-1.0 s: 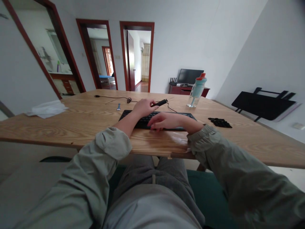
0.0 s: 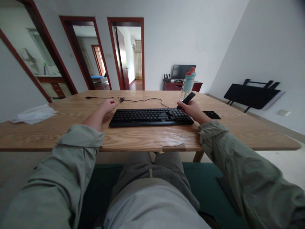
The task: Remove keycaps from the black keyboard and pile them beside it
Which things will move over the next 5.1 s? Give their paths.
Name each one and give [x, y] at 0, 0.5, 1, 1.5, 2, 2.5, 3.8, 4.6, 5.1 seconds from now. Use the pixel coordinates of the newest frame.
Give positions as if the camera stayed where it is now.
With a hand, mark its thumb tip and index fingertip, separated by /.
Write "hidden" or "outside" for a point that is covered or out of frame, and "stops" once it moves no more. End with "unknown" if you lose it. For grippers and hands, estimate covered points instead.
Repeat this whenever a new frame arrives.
right hand: [176, 103]/[180, 108] [176, 103]/[178, 107] [176, 100]/[177, 104] [175, 103]/[178, 107] [175, 102]/[177, 105] [175, 104]/[176, 105] [182, 94]/[180, 99] [182, 95]/[180, 98] [186, 92]/[182, 98]

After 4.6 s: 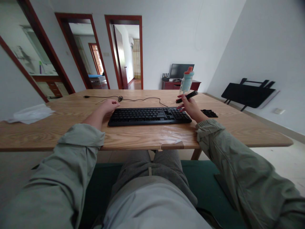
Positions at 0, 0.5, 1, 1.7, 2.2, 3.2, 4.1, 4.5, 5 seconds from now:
right hand: [180, 94]/[178, 97] [184, 91]/[180, 97] [183, 92]/[181, 98] [176, 99]/[178, 102] [175, 99]/[177, 102] [176, 98]/[177, 103] [174, 98]/[176, 102] [173, 101]/[173, 103] [175, 100]/[178, 108]

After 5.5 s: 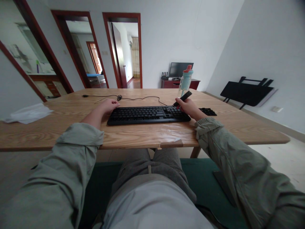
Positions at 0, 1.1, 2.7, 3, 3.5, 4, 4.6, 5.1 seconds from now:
black keycap puller: [183, 99] [180, 97] [180, 101] [176, 103] [179, 107] [186, 104] [181, 98] [175, 96]
right hand: [175, 98]/[177, 106] [172, 99]/[174, 105] [171, 104]/[173, 108] [169, 105]/[171, 109] [171, 110]/[172, 109] [175, 108]/[175, 107] [172, 105]/[172, 105] [168, 104]/[170, 107]

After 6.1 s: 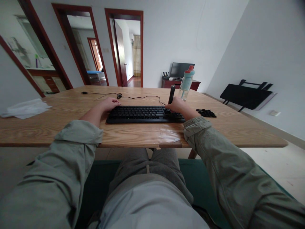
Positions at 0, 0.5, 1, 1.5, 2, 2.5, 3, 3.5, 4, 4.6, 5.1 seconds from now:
black keycap puller: [171, 96] [168, 97] [173, 97] [169, 98] [182, 98] [176, 98] [176, 97] [177, 96] [171, 98] [163, 98] [158, 98]
right hand: [166, 108]/[169, 109] [164, 108]/[166, 108] [166, 107]/[168, 108] [165, 109]/[167, 108] [171, 105]/[173, 107] [168, 107]/[170, 109] [166, 102]/[169, 107] [168, 100]/[171, 105] [165, 105]/[168, 107] [162, 106]/[163, 105] [160, 107]/[161, 105]

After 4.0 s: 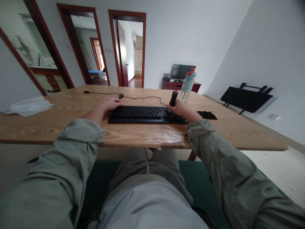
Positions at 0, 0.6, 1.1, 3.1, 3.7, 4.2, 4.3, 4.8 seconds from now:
black keycap puller: [173, 99] [164, 99] [160, 99] hidden [214, 114] [216, 111] [215, 105] [177, 97]
right hand: [167, 106]/[169, 108] [164, 107]/[164, 106] [161, 108]/[162, 106] unknown

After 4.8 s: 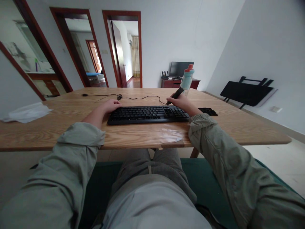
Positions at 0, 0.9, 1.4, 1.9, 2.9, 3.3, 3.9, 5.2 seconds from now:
black keycap puller: [176, 95] [181, 97] [180, 97] [181, 97] [170, 93] [176, 95] [174, 96] [180, 102]
right hand: [165, 99]/[171, 100] [170, 98]/[173, 101] [169, 100]/[173, 103] [169, 98]/[173, 102] [163, 97]/[167, 102] [168, 98]/[170, 103] [166, 100]/[170, 105] [170, 108]/[171, 106]

